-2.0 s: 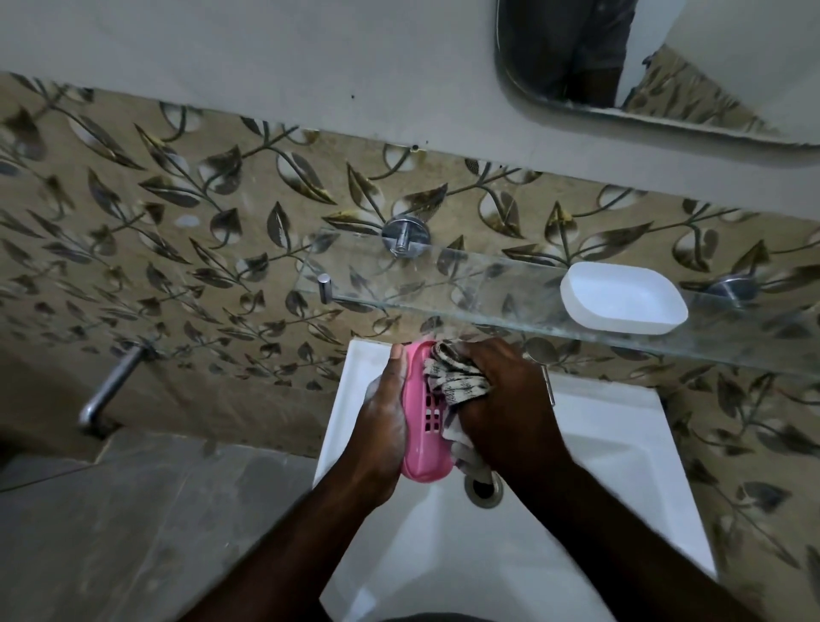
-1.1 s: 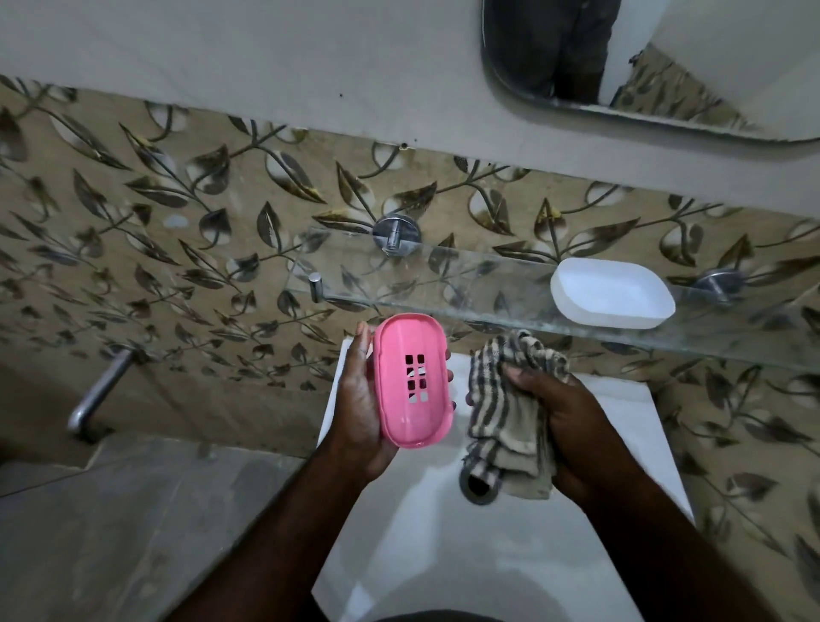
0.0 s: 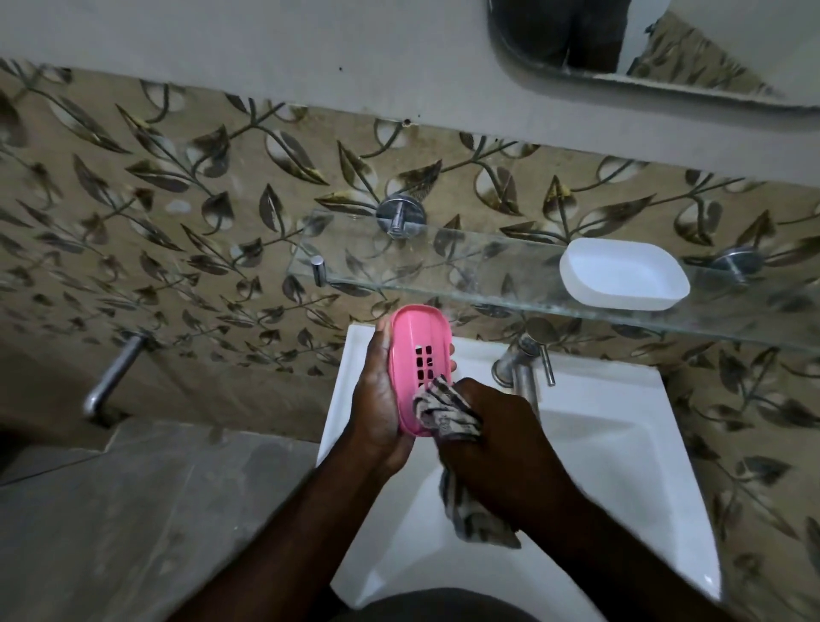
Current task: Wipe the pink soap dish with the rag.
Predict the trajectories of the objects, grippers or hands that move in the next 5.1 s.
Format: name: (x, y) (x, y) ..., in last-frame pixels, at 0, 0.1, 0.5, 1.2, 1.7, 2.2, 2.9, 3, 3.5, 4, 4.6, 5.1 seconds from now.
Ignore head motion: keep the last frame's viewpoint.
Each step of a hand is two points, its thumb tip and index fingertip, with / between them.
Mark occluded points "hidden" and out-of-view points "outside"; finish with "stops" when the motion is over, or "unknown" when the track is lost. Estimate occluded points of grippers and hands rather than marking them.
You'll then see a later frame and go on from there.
pink soap dish: (422, 365) (430, 362) (418, 358) (427, 369) (454, 414) (429, 425) (396, 405) (394, 400) (398, 372) (419, 371) (430, 383) (435, 377)
striped checkered rag: (455, 436) (439, 444) (447, 430) (449, 458) (517, 418) (551, 423) (431, 485) (451, 442) (423, 427) (448, 420) (445, 497) (443, 445)
left hand: (389, 328)/(437, 336) (397, 325)/(447, 340) (385, 312)/(433, 328) (406, 330)/(434, 336) (428, 365)/(485, 370) (392, 386)/(444, 387) (364, 354)/(418, 383) (361, 355)/(410, 378) (388, 332)/(422, 355) (407, 320)/(438, 346) (425, 330)/(439, 353) (441, 320)/(447, 349)
right hand: (436, 420)/(445, 430) (416, 419)/(420, 421) (446, 415)/(433, 429) (448, 457)/(420, 444) (494, 361)/(485, 347) (534, 406)/(536, 409) (471, 477)/(426, 448) (472, 437)/(451, 427) (428, 446)/(419, 440) (450, 414)/(434, 394) (413, 445)/(416, 460) (463, 445)/(441, 424)

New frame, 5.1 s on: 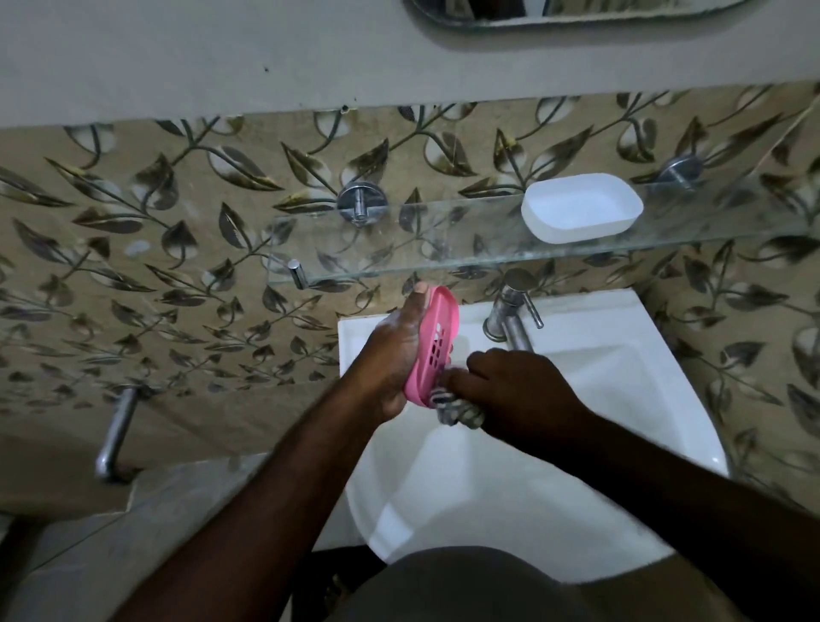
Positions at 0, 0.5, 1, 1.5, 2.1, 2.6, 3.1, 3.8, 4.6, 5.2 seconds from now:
pink soap dish: (433, 346) (418, 343) (411, 343) (421, 352) (443, 301) (421, 333) (430, 336) (457, 298) (422, 352) (409, 329)
striped checkered rag: (456, 405) (451, 409) (449, 348) (438, 332) (475, 361) (457, 396) (496, 356) (422, 366) (453, 371) (459, 347)
left hand: (425, 292)/(438, 318) (411, 287)/(429, 318) (389, 286)/(450, 314) (400, 289)/(436, 299) (435, 298)/(463, 312) (403, 280)/(427, 302) (434, 296)/(473, 305) (424, 321)/(435, 338) (433, 348)/(442, 364) (423, 338)/(421, 332)
right hand: (474, 400)/(450, 388) (439, 397)/(441, 403) (443, 324)/(431, 308) (441, 330)/(427, 312) (470, 310)/(452, 313) (463, 389)/(448, 388) (483, 313)/(483, 289) (433, 374)/(403, 328) (461, 349)/(438, 299) (445, 318)/(427, 277)

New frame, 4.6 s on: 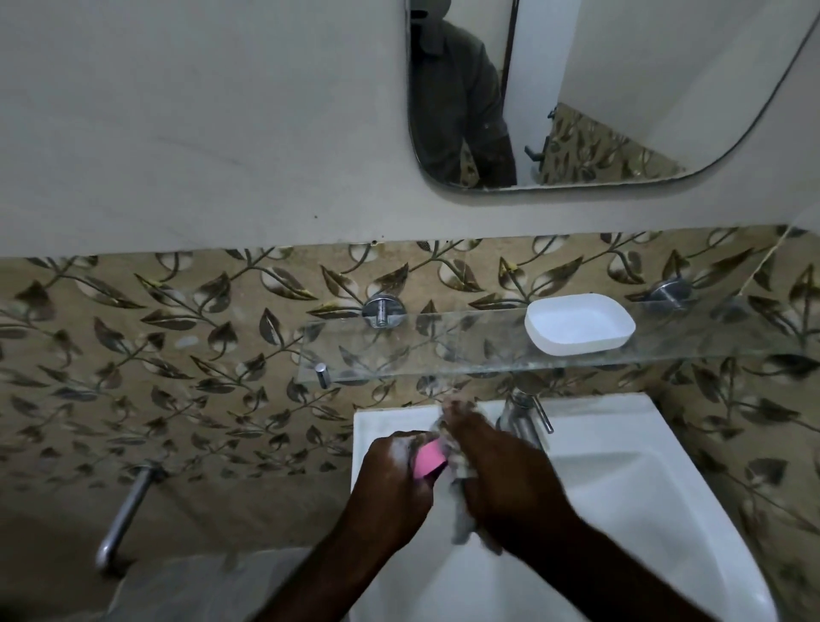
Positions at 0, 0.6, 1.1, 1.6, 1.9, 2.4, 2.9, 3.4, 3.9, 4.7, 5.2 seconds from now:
pink soap dish: (430, 457) (419, 434) (422, 454) (418, 473) (424, 465) (436, 451) (426, 469) (433, 456) (445, 427) (458, 407) (440, 364)
striped checkered rag: (460, 477) (466, 453) (472, 479) (440, 477) (422, 480) (485, 477) (460, 474) (466, 447) (505, 481) (509, 483) (489, 463)
left hand: (441, 453)/(449, 471) (431, 444)/(430, 437) (447, 466)/(441, 474) (422, 461)/(440, 472) (421, 460)/(435, 479) (459, 467)/(452, 440) (444, 464)/(454, 475) (436, 454)/(441, 471) (454, 457)/(446, 446) (458, 424)/(449, 411) (503, 412)/(435, 321)
right hand: (468, 456)/(447, 404) (453, 423)/(438, 384) (463, 450)/(421, 414) (452, 481)/(412, 420) (446, 458)/(414, 415) (482, 444)/(448, 421) (471, 480)/(426, 411) (472, 453)/(436, 391) (484, 437)/(463, 409) (486, 425)/(459, 386) (464, 416)/(453, 391)

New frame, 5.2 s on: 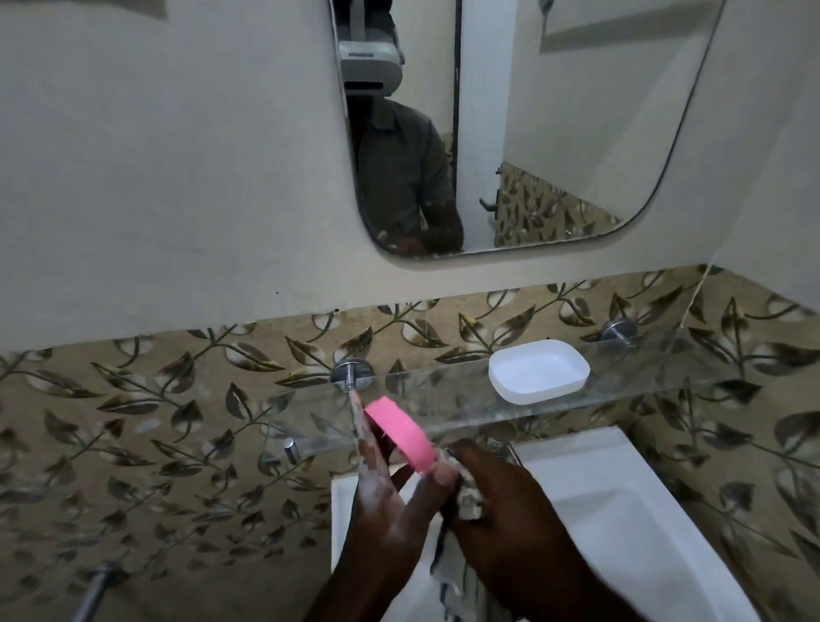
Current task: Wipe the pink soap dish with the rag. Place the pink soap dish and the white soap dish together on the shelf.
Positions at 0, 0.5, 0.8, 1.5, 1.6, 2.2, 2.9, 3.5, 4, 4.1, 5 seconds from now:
pink soap dish: (401, 435) (395, 467) (395, 474) (406, 468) (413, 456) (455, 456) (472, 473) (454, 458) (446, 441) (440, 439) (410, 430)
white soap dish with floral print: (538, 371) (538, 371) (538, 371) (538, 371) (538, 371) (538, 371) (538, 371) (538, 371) (520, 383) (519, 383) (449, 436)
striped checkered rag: (459, 532) (527, 470) (405, 481) (426, 584) (437, 595) (508, 568) (645, 488) (616, 380) (634, 379) stops
left hand: (460, 483)/(396, 388) (330, 416)/(410, 411) (353, 419)/(445, 441) (376, 440)/(419, 454) (397, 431)/(436, 445) (445, 422)/(467, 420) (476, 421)/(505, 416) (434, 402)/(489, 402) (399, 398)/(473, 396) (389, 397)/(463, 392) (386, 385)/(447, 386)
right hand: (430, 484)/(418, 459) (523, 439)/(521, 413) (418, 520)/(390, 471) (418, 542)/(401, 529) (425, 521)/(418, 530) (496, 531)/(465, 514) (648, 445)/(635, 441) (629, 354)/(633, 340) (543, 413)/(524, 404) (536, 406)/(514, 388) (419, 457)/(455, 380)

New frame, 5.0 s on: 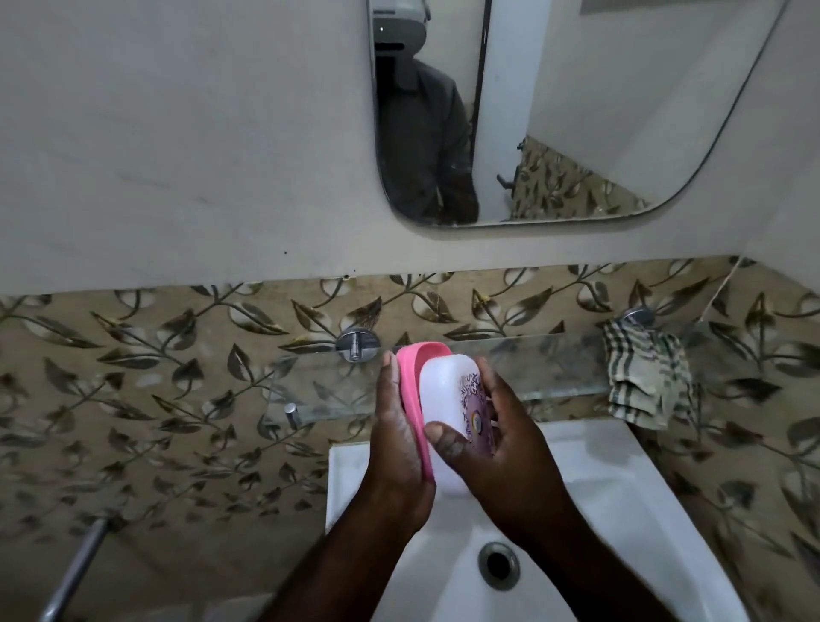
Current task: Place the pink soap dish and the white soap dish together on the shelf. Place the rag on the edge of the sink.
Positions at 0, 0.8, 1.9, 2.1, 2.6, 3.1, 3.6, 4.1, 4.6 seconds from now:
pink soap dish: (414, 404) (429, 423) (378, 408) (410, 404) (419, 389) (418, 387) stops
white soap dish with floral print: (456, 413) (455, 418) (412, 395) (416, 375) (416, 366) stops
striped checkered rag: (647, 373) (647, 373) (647, 373) (647, 373) (647, 373) (647, 373) (654, 367) (659, 519) (614, 440)
left hand: (396, 356)/(458, 362) (418, 362)/(452, 368) (361, 342)/(421, 356) (371, 357)/(379, 350) (409, 387)/(386, 353) (446, 372)/(425, 327) (648, 458)/(619, 415) (626, 488)/(648, 501) (608, 438)/(552, 413)
right hand: (427, 431)/(467, 357) (448, 399)/(470, 341) (383, 465)/(417, 366) (400, 435)/(416, 359) (401, 407)/(413, 352) (534, 373)/(582, 320) (671, 403)/(653, 359) (667, 497)/(666, 479) (633, 439)/(640, 418)

